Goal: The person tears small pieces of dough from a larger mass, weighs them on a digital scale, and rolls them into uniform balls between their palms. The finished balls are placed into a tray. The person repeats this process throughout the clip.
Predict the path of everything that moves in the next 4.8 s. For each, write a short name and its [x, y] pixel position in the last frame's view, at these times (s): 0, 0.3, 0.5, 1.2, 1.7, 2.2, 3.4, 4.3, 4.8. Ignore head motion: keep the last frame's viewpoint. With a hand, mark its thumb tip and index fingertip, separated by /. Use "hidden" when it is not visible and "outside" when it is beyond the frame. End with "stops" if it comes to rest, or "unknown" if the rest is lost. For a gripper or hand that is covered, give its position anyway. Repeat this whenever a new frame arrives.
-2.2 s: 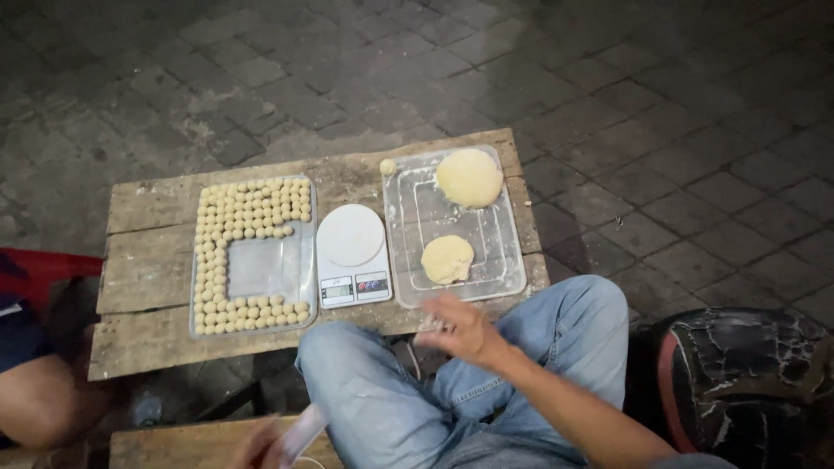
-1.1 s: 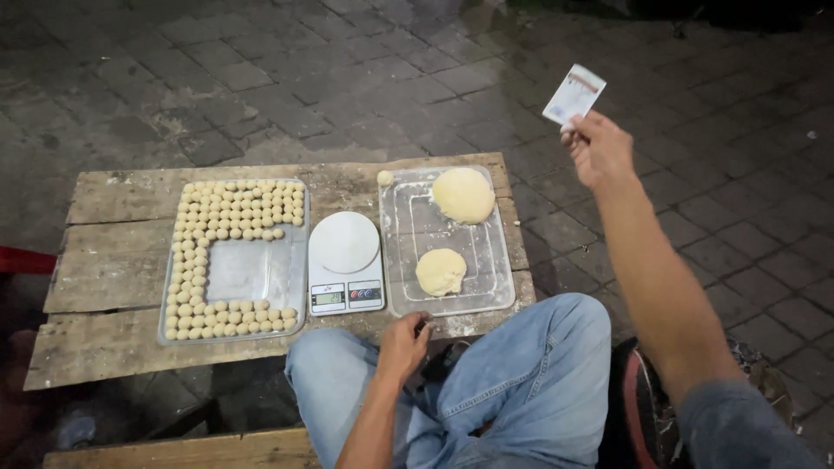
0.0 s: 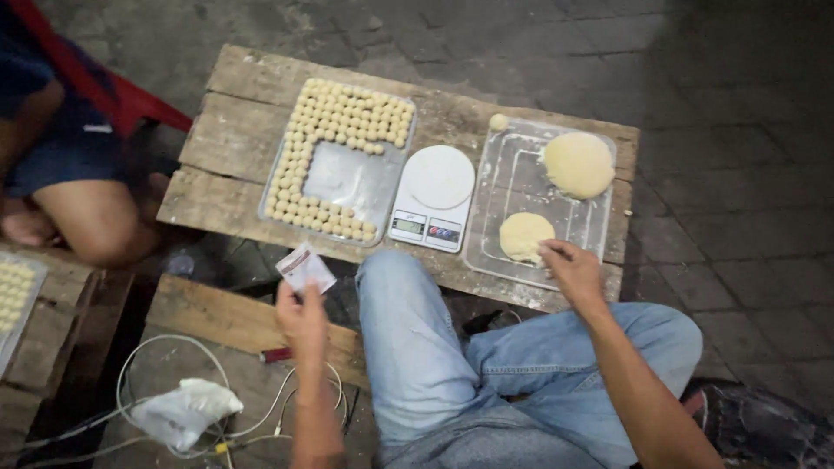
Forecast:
small white sachet: [305, 271] [270, 265] [235, 188] [245, 152] stops
small dough piece: hidden hidden hidden hidden [541, 259] [536, 253] [450, 182] stops
tiny dough scrap: hidden hidden hidden hidden hidden hidden hidden [543, 269] [532, 284]
left hand: [315, 282]/[304, 276] [276, 271]/[262, 266] [234, 204]/[214, 209] [507, 282]/[515, 250] [538, 282]/[542, 240] [528, 262]/[527, 250] [519, 272]/[529, 256] [538, 282]/[540, 261] [516, 254]/[517, 248]
right hand: [538, 250]/[542, 244] [540, 265]/[543, 259] [540, 268]/[544, 263] [540, 246]/[555, 229] [542, 262]/[547, 249] [553, 260]/[548, 249] [531, 267]/[539, 260] [548, 269]/[549, 261] [536, 282]/[536, 277]

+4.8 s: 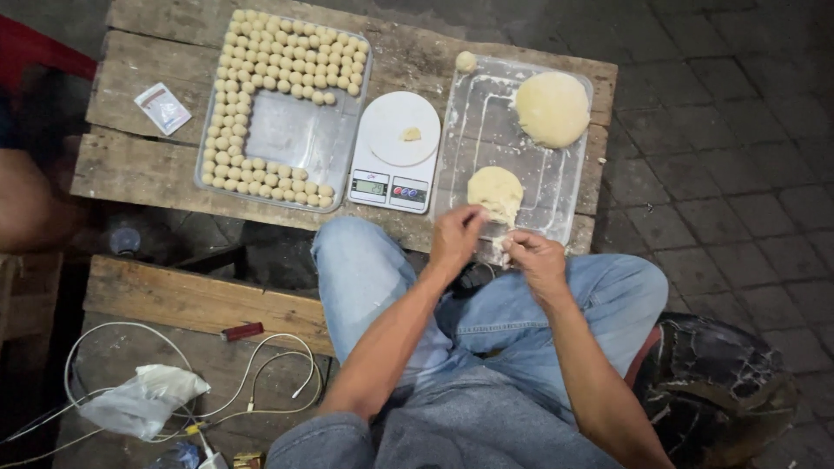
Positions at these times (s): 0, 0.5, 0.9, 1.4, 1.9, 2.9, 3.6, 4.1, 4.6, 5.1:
small dough piece: [412, 134] [412, 134] [412, 134] [452, 190] [493, 248] [488, 237] hidden hidden hidden hidden
tiny dough scrap: [502, 244] [522, 233] hidden hidden hidden hidden hidden hidden hidden hidden
left hand: [485, 213]/[486, 206] [504, 219]/[506, 200] [480, 201]/[485, 195] [413, 135]/[411, 144] [498, 254]/[502, 241] [491, 232]/[491, 225] [493, 220]/[501, 231] [477, 243]/[499, 229] [476, 302]/[488, 262] [451, 288]/[455, 250]
right hand: [506, 242]/[506, 236] [527, 235]/[526, 229] [519, 224]/[519, 220] [515, 243]/[517, 234] [498, 245]/[500, 236] [493, 241]/[498, 233] [489, 243]/[493, 235] [487, 286]/[491, 239] [468, 277]/[472, 216] [447, 264]/[457, 207]

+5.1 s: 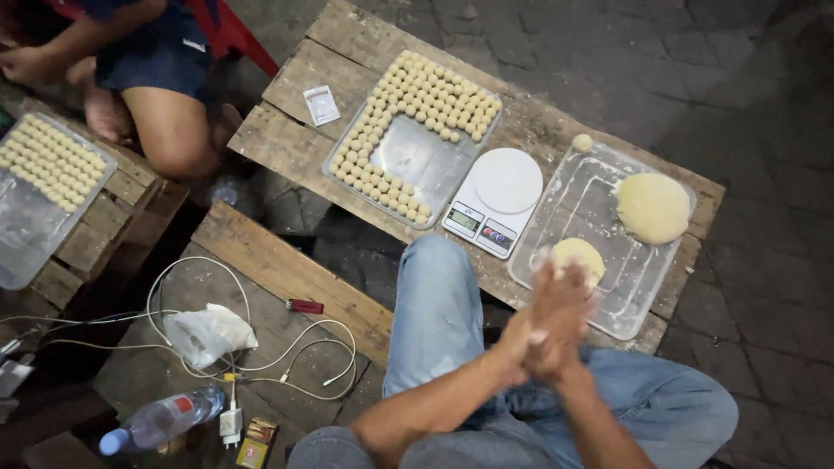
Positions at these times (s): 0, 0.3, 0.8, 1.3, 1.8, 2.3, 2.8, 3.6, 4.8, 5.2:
smaller flattened dough lump: [576, 261] [576, 261] [576, 261] [576, 261] [576, 261] [572, 272] [629, 244] [578, 254] stops
left hand: [541, 323]/[556, 290] [541, 303]/[548, 288] [404, 183]/[398, 174] [422, 193]/[417, 188] [450, 211]/[455, 184] [543, 289]/[545, 288] [538, 290]/[542, 292] [571, 303]/[585, 271] [577, 294]/[579, 290] [569, 285]/[571, 250]
right hand: [545, 299]/[574, 253] [572, 294]/[597, 244] [553, 341]/[561, 316] [545, 338]/[549, 320] [573, 283]/[601, 263] [569, 275]/[588, 262] [622, 274]/[633, 258] [581, 283]/[589, 275] [585, 301]/[600, 295] [614, 295]/[615, 289]

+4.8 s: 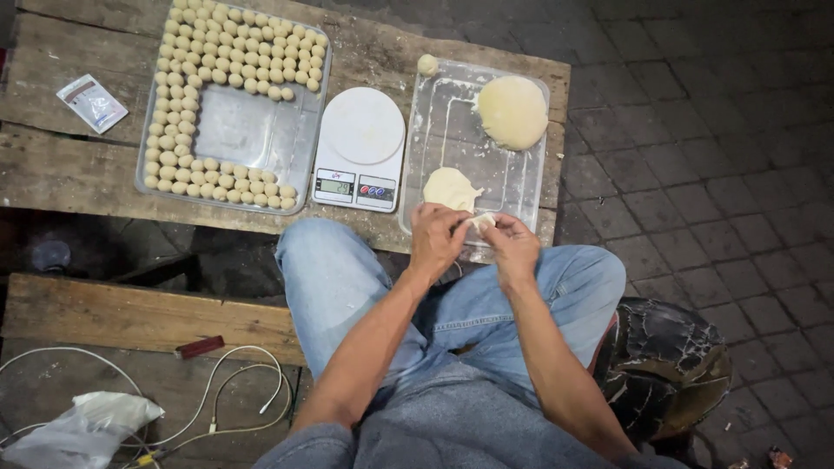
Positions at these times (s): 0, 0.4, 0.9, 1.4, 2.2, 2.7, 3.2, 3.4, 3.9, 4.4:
small dough piece: [482, 223] [487, 210] [468, 210] [377, 130] [473, 237] [469, 228] [476, 224] [480, 229] [481, 226] [449, 234]
left hand: [471, 222]/[472, 217] [462, 215]/[452, 180] [476, 218]/[473, 201] [371, 126]/[365, 124] [467, 235]/[479, 232] [466, 225]/[466, 222] [470, 215]/[473, 224] [478, 222]/[479, 226] [475, 225]/[476, 225] [456, 211]/[470, 210]
right hand: [482, 225]/[492, 213] [503, 211]/[503, 204] [520, 210]/[492, 201] [511, 226]/[495, 221] [474, 239]/[479, 222] [471, 237]/[474, 226] [480, 229]/[484, 223] [480, 233]/[481, 223] [485, 235]/[486, 228] [451, 247]/[458, 227]

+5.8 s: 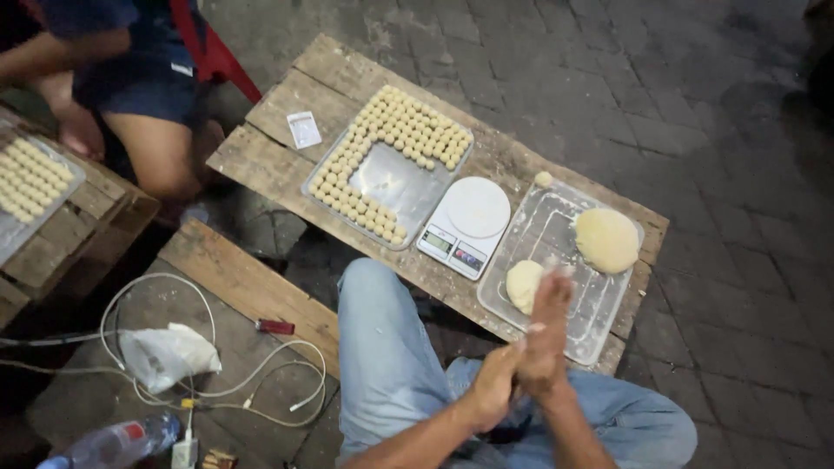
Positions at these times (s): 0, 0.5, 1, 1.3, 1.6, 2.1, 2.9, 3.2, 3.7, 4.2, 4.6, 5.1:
left hand: [514, 355]/[527, 340] [507, 316]/[527, 289] [521, 355]/[522, 358] [506, 379]/[508, 368] [512, 357]/[516, 334] [497, 347]/[509, 324] [507, 370]/[513, 381] [487, 382]/[494, 343] [473, 335]/[486, 338] [404, 222]/[407, 210] [403, 227]/[402, 221] [474, 282]/[482, 260]
right hand: [527, 315]/[535, 286] [534, 293]/[557, 279] [524, 343]/[534, 302] [508, 342]/[522, 306] [512, 351]/[521, 304] [532, 328]/[532, 309] [493, 377]/[497, 325] [489, 375]/[500, 323] [507, 351]/[527, 300] [509, 370]/[520, 345] [511, 371]/[516, 349] [551, 309]/[568, 294]

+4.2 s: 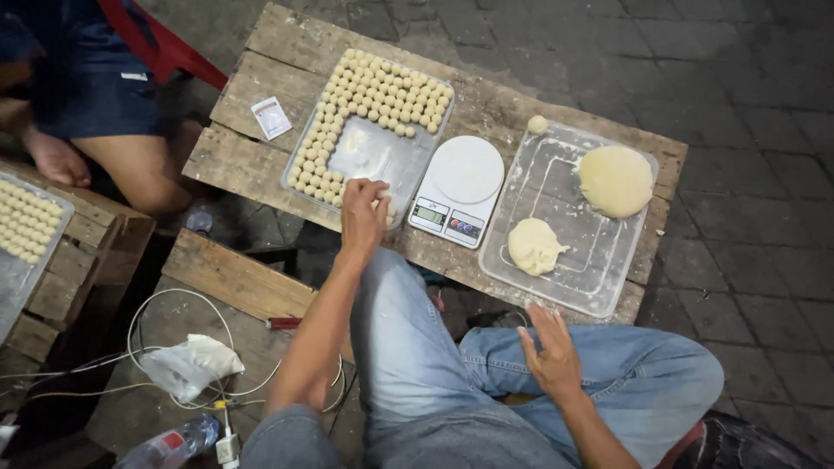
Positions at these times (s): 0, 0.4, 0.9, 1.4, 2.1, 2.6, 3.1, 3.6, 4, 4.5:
small dough piece: hidden hidden hidden hidden [575, 286] [554, 274] [476, 177] stops
left hand: [387, 198]/[388, 184] [391, 200]/[389, 194] [472, 249]/[477, 225] [546, 291]/[552, 250] [540, 286]/[552, 239] [558, 284]/[556, 264] [482, 176]/[480, 171] [519, 265]/[531, 245] [521, 293]/[538, 268] [518, 269]/[525, 262]
right hand: [519, 334]/[527, 308] [520, 335]/[524, 313] [558, 265]/[576, 245] [548, 253]/[557, 246] [576, 292]/[577, 283] [575, 286]/[564, 271] [574, 297]/[572, 289] [544, 276]/[558, 265] [545, 297]/[544, 295] [568, 280]/[543, 282]

